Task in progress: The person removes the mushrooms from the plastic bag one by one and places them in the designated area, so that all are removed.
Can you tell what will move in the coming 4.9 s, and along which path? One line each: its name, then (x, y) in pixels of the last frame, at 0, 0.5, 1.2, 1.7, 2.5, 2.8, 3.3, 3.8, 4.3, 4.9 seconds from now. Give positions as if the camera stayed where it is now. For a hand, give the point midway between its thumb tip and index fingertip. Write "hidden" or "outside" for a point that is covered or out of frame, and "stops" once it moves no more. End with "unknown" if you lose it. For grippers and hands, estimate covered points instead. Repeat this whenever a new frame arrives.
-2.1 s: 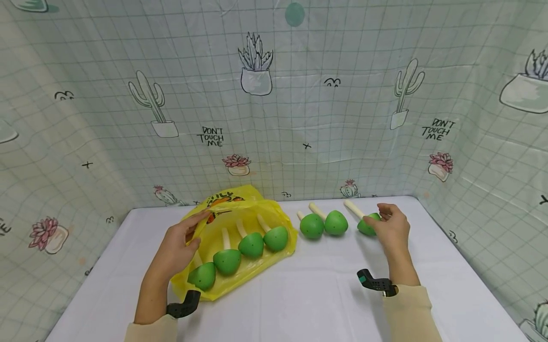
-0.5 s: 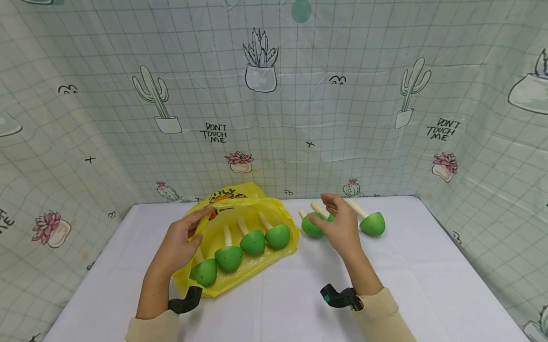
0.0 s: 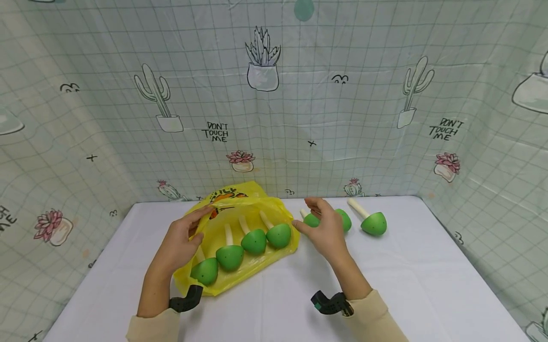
green toy mushroom with white stem: (253, 241) (253, 241) (253, 241) (253, 241) (253, 241) (252, 240) (252, 240) (252, 237) (256, 228) (270, 215)
right hand: (301, 210) (285, 218) (266, 230) (259, 233) (255, 237) (255, 238) (256, 239) (256, 237) (260, 227) (275, 213)

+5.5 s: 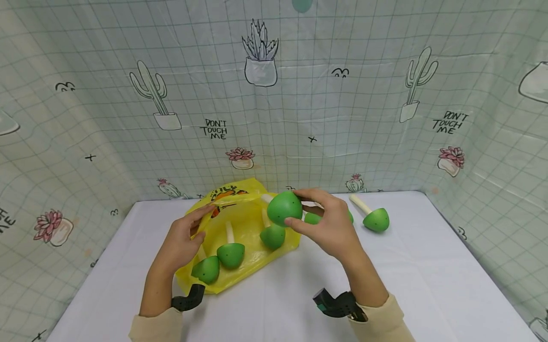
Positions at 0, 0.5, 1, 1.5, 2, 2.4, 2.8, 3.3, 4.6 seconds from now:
green toy mushroom with white stem: (284, 208) (318, 192) (349, 190) (353, 194) (358, 199) (359, 203) (359, 207) (361, 211) (364, 226)
right hand: (292, 207) (326, 191) (356, 186) (360, 191) (366, 196) (366, 199) (366, 203) (368, 207) (370, 223)

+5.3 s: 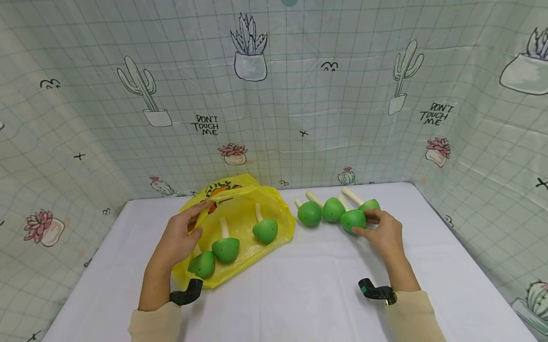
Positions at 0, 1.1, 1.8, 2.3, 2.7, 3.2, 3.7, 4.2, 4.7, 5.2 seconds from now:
right hand: (359, 219) (363, 212) (326, 206) (285, 212) (270, 222) stops

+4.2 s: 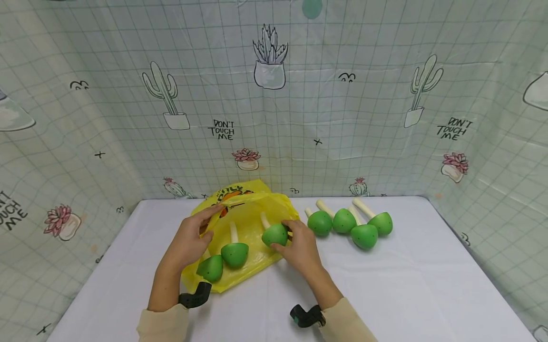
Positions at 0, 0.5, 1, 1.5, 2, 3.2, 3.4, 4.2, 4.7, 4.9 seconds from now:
green toy mushroom with white stem: (274, 236) (273, 234) (273, 234) (286, 226) (298, 221) (318, 223) (317, 229) (317, 242) stops
right hand: (279, 233) (277, 230) (278, 230) (290, 223) (303, 219) (322, 220) (321, 225) (323, 240) stops

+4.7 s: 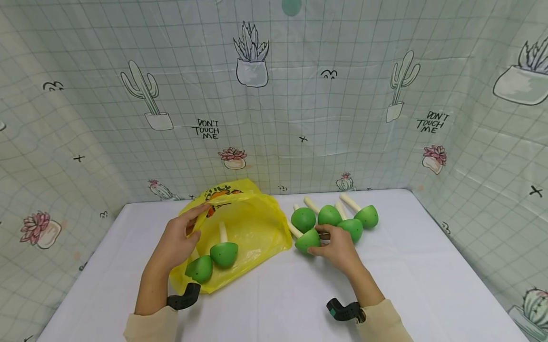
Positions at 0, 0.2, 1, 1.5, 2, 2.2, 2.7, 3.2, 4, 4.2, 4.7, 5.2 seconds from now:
green toy mushroom with white stem: (223, 254) (223, 254) (223, 254) (223, 254) (223, 254) (223, 254) (223, 254) (223, 253) (224, 252) (226, 252) (233, 248) (243, 243)
right hand: (314, 238) (315, 238) (312, 236) (305, 227) (258, 235) (246, 239) (230, 245) (228, 249) (229, 250) (230, 249) (238, 246) (249, 241)

